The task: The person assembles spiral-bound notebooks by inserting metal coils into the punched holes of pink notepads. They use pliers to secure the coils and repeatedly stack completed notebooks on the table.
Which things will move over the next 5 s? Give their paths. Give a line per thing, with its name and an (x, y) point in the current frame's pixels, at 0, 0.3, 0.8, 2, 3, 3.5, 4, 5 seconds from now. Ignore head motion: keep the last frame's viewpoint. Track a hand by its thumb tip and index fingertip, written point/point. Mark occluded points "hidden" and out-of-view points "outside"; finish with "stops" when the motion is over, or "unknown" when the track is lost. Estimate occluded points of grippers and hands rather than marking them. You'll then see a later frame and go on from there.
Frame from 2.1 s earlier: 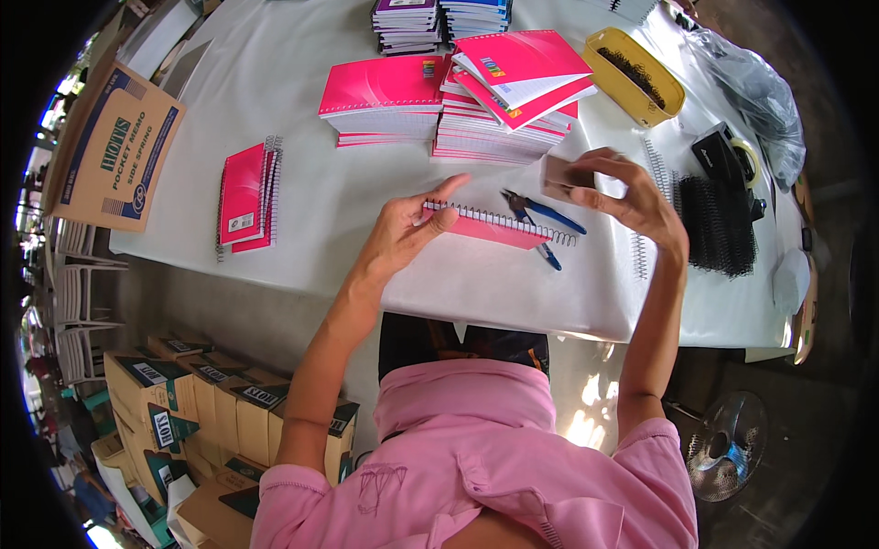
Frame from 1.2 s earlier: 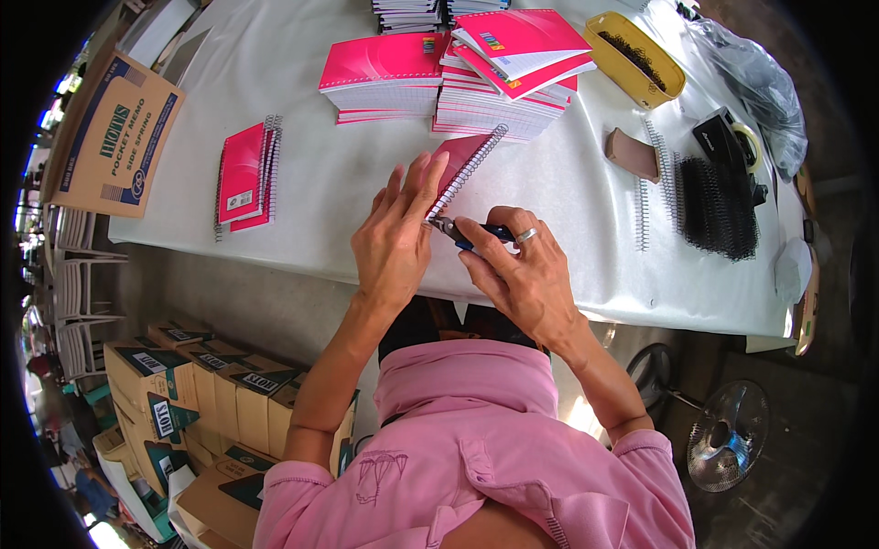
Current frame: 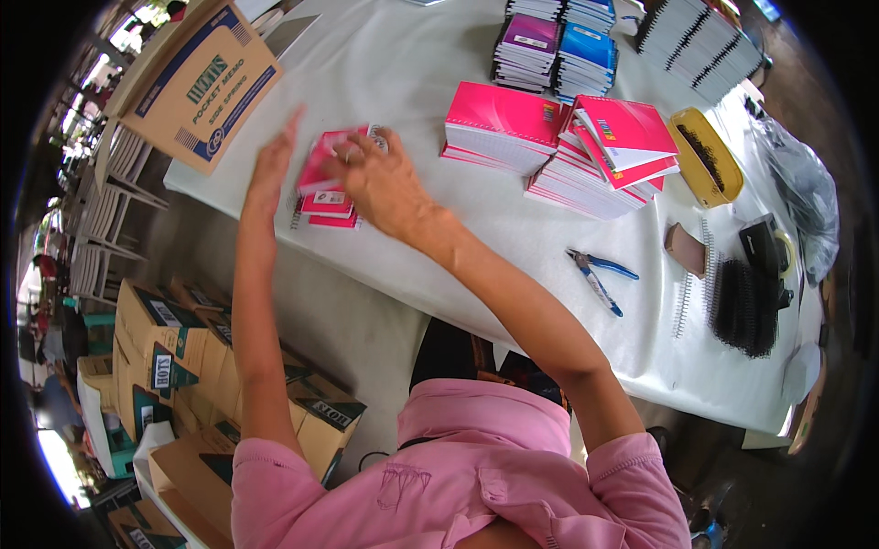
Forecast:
small brown block: (687, 250) (687, 250) (687, 250) (687, 250) (687, 250) (687, 250) (687, 250) (585, 286)
pink notebook: (504, 113) (500, 108) (535, 216) (536, 274) (531, 271) (532, 270) (532, 270) (527, 285)
metal spiral coil: (683, 299) (683, 299) (683, 299) (673, 299) (624, 292) (626, 300) (624, 293) (608, 319)
left hand: (305, 139)/(306, 114) (349, 153)/(333, 121) (528, 256)/(524, 196) (549, 277)/(576, 228) (554, 277)/(577, 228) (551, 277)/(576, 228) (559, 284)/(586, 240) (534, 299)/(557, 245)
right hand: (351, 182)/(333, 157) (502, 146)/(493, 118) (537, 228)/(572, 190) (689, 255)/(699, 252) (592, 291)/(587, 275) (587, 293)/(599, 276) (581, 291)/(590, 275) (606, 293)/(583, 276)

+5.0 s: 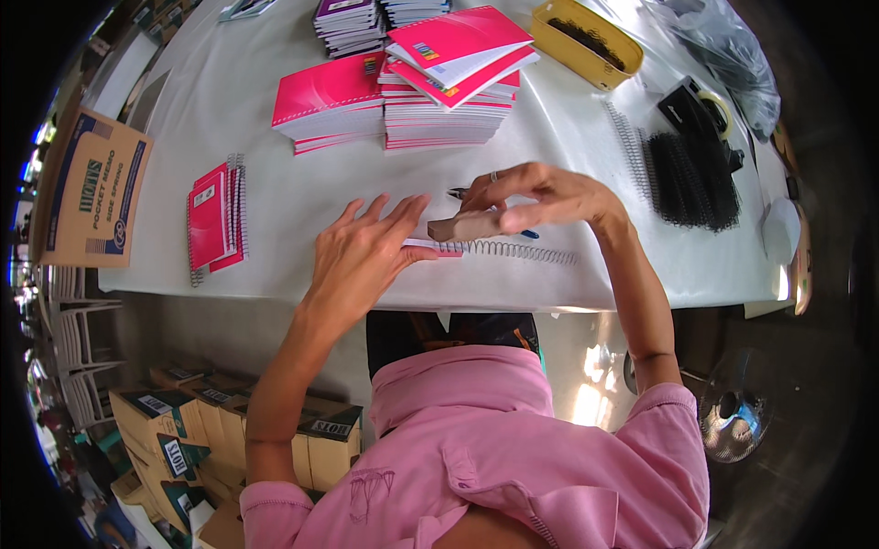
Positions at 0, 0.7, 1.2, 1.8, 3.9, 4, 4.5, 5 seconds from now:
blue-handled pliers: (470, 196) (470, 196) (470, 196) (470, 196) (454, 196) (447, 197) (455, 199) (462, 197)
small brown block: (464, 225) (433, 214) (427, 203) (405, 205) (577, 164) stops
pink notebook: (409, 247) (404, 238) (407, 231) (416, 233) (209, 203) (206, 220) stops
pink notebook: (327, 89) (327, 89) (327, 89) (327, 89) (327, 89) (327, 89) (320, 98) (423, 259)
metal spiral coil: (505, 251) (485, 241) (459, 234) (434, 226) (226, 198) (224, 211) stops
left hand: (426, 258)/(426, 193) (418, 248)/(410, 176) (413, 234)/(357, 144) (413, 232)/(358, 156) (256, 213)/(212, 164) (313, 159)/(268, 96) (321, 134)/(337, 88) (358, 294)/(393, 211)
right hand: (490, 224)/(468, 212) (469, 214)/(449, 206) (451, 204)/(439, 199) (424, 196)/(422, 198) (457, 217)/(449, 184) (449, 217)/(443, 184) (453, 228)/(453, 192) (442, 246)/(427, 225)

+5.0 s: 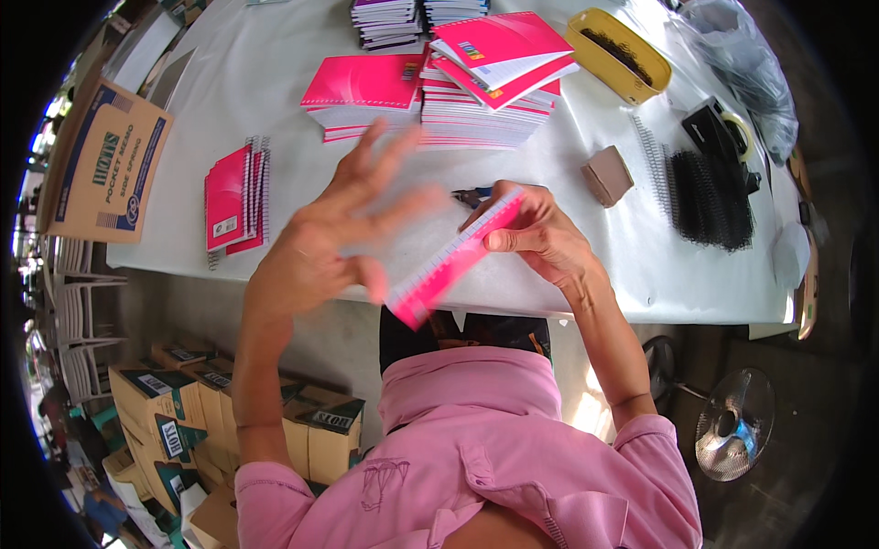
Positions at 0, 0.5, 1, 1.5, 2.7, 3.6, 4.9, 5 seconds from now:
small brown block: (607, 176) (607, 176) (607, 176) (607, 176) (596, 176) (485, 226) (426, 203) (440, 209)
pink notebook: (456, 257) (455, 237) (454, 232) (453, 232) (431, 261) (434, 248) (425, 238) (426, 237)
metal spiral coil: (648, 158) (647, 139) (610, 157) (545, 222) (538, 274) (514, 255) (436, 235) (438, 233)
left hand: (394, 285)/(441, 206) (468, 239)/(491, 193) (464, 230)/(491, 187) (469, 232)/(493, 185) (454, 281)/(474, 222) (453, 266)/(446, 197) (423, 244)/(379, 152) (414, 240)/(389, 163)
right hand: (476, 246)/(462, 224) (603, 158)/(607, 149) (607, 164)/(598, 147) (526, 236)/(522, 215) (584, 206)/(584, 178) (503, 244)/(478, 223) (442, 211)/(428, 201) (457, 215)/(445, 193)

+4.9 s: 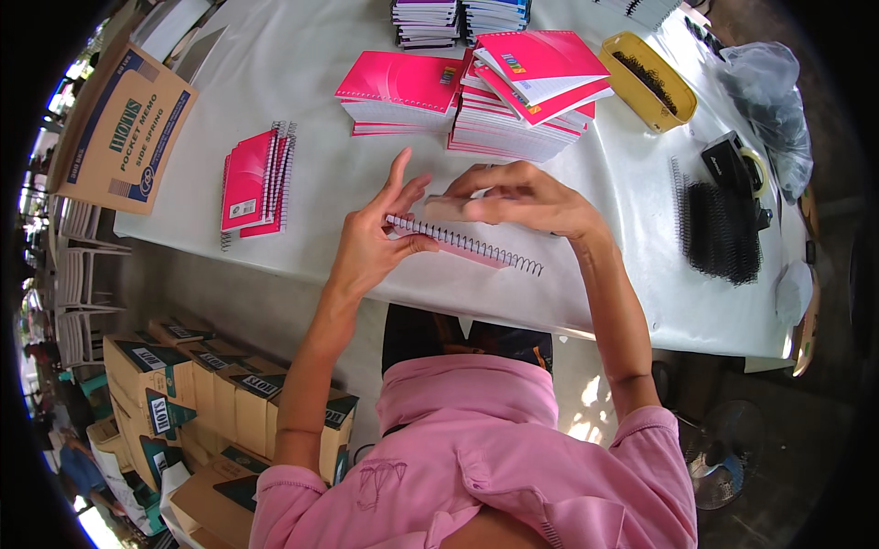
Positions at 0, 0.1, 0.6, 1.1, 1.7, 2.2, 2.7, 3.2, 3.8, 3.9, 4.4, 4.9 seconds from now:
blue-handled pliers: hidden hidden (512, 204) (470, 268) (540, 209) stops
small brown block: (453, 209) (465, 216) (628, 196) stops
pink notebook: (446, 243) (447, 242) (433, 197) (437, 193) (233, 174) (246, 159) (252, 164) stops
pink notebook: (400, 80) (400, 80) (400, 80) (400, 80) (400, 80) (400, 80) (381, 87) (481, 214) (471, 241) (484, 235) (475, 246) (476, 246)
metal spiral coil: (464, 242) (466, 240) (446, 208) (457, 201) (230, 160) (266, 148) (273, 167) (273, 167) hidden hidden hidden hidden
metal spiral coil: hidden hidden hidden hidden hidden hidden hidden hidden (679, 197) (685, 180) (636, 195) (564, 255)
left hand: (442, 249)/(407, 152) (434, 244)/(415, 163) (438, 234)/(422, 186) (444, 235)/(441, 188) (226, 206)/(213, 144) (212, 155)/(221, 140) (333, 157)/(328, 124) (433, 247)/(477, 190) (490, 245)/(514, 196) (487, 246)/(516, 203) (481, 247)/(502, 195) (486, 252)/(522, 203)
right hand: (469, 218)/(453, 206) (483, 223)/(470, 200) (516, 225)/(516, 186) (473, 285)/(468, 259) (475, 227)/(482, 164) (271, 178)/(248, 175) (416, 122)/(395, 87) (497, 233)/(524, 189) (608, 199)/(608, 183) (669, 174)/(675, 172) (624, 201)/(619, 183) (539, 260)/(531, 248)

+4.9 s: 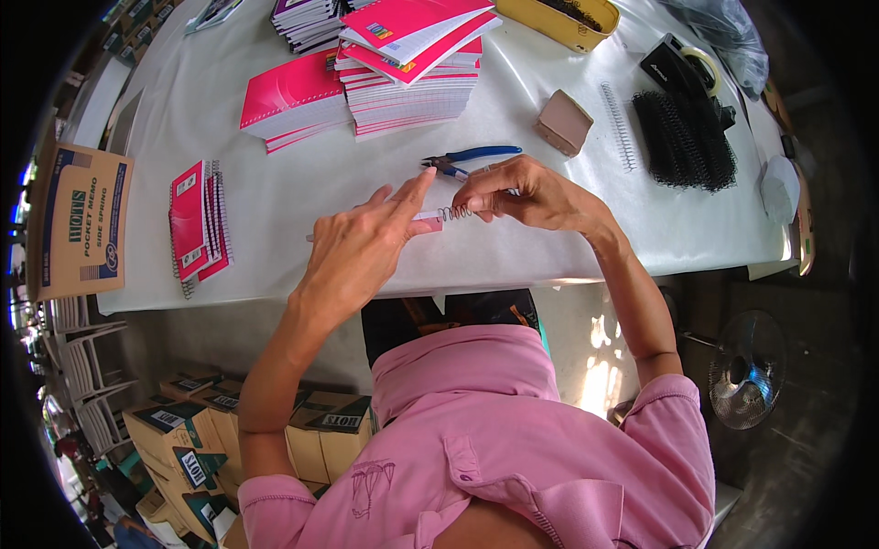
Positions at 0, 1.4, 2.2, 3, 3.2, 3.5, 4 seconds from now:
small brown block: (564, 122) (428, 206) (398, 200) (392, 168) (396, 172) (401, 162) (392, 183)
pink notebook: (394, 224) (376, 235) (351, 227) (367, 202) (370, 202) (368, 192) (367, 207)
metal spiral coil: (488, 206) (486, 228) (456, 213) (444, 181) (442, 181) (434, 173) (435, 204)
left hand: (415, 225)/(434, 165) (402, 253)/(388, 168) (388, 237)/(366, 164) (379, 204)/(319, 124) (381, 204)/(323, 127) (374, 205)/(352, 146) (360, 208)/(348, 147)
right hand: (472, 218)/(461, 208) (438, 215)/(424, 200) (416, 202)/(398, 192) (406, 175)/(389, 167) (415, 172)/(396, 163) (418, 175)/(391, 166) (406, 188)/(389, 173)

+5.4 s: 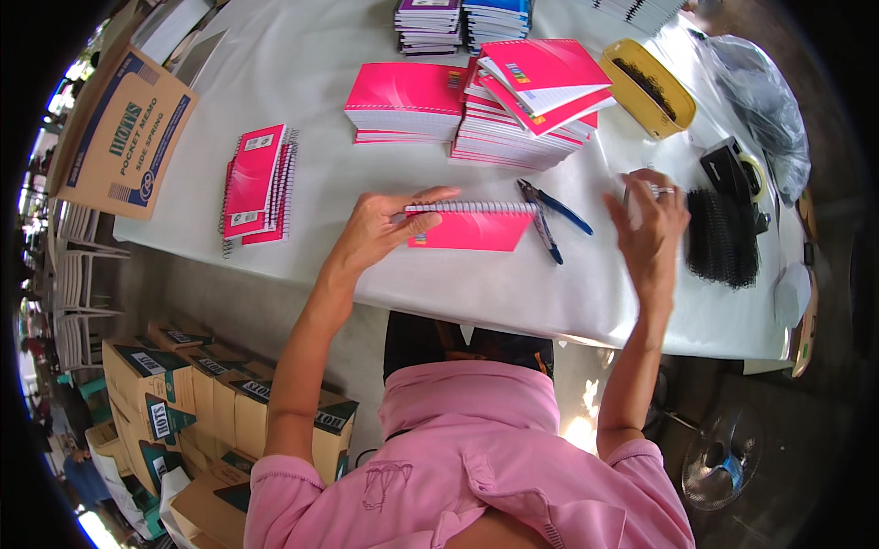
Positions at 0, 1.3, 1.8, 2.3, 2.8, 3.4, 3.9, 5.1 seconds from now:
blue-handled pliers: (548, 213) (520, 218) (523, 210) (536, 216) (556, 224) stops
small brown block: (639, 199) (645, 226) stops
pink notebook: (467, 226) (233, 131) (248, 171) stops
pink notebook: (405, 88) (405, 88) (417, 87) (432, 239) (478, 246) (470, 248) (465, 246) (461, 257)
metal spiral coil: (471, 207) (254, 123) (268, 162) stops
metal spiral coil: (663, 208) (663, 208) (663, 208) (663, 208) (663, 208) (667, 182) (572, 254) (577, 265)
left hand: (441, 219)/(449, 185) (273, 182)/(248, 142) (432, 122)/(432, 64) (397, 228)/(465, 218) (495, 265)/(494, 170) (501, 256)/(512, 202) (491, 253)/(514, 205) (491, 275)/(522, 222)
right hand: (600, 203)/(615, 181) (523, 232)/(523, 208) (532, 226)/(535, 198) (521, 215)/(490, 202) (484, 262)/(493, 252) (650, 173)/(649, 162) (549, 244)/(541, 240) (622, 244)/(629, 213)

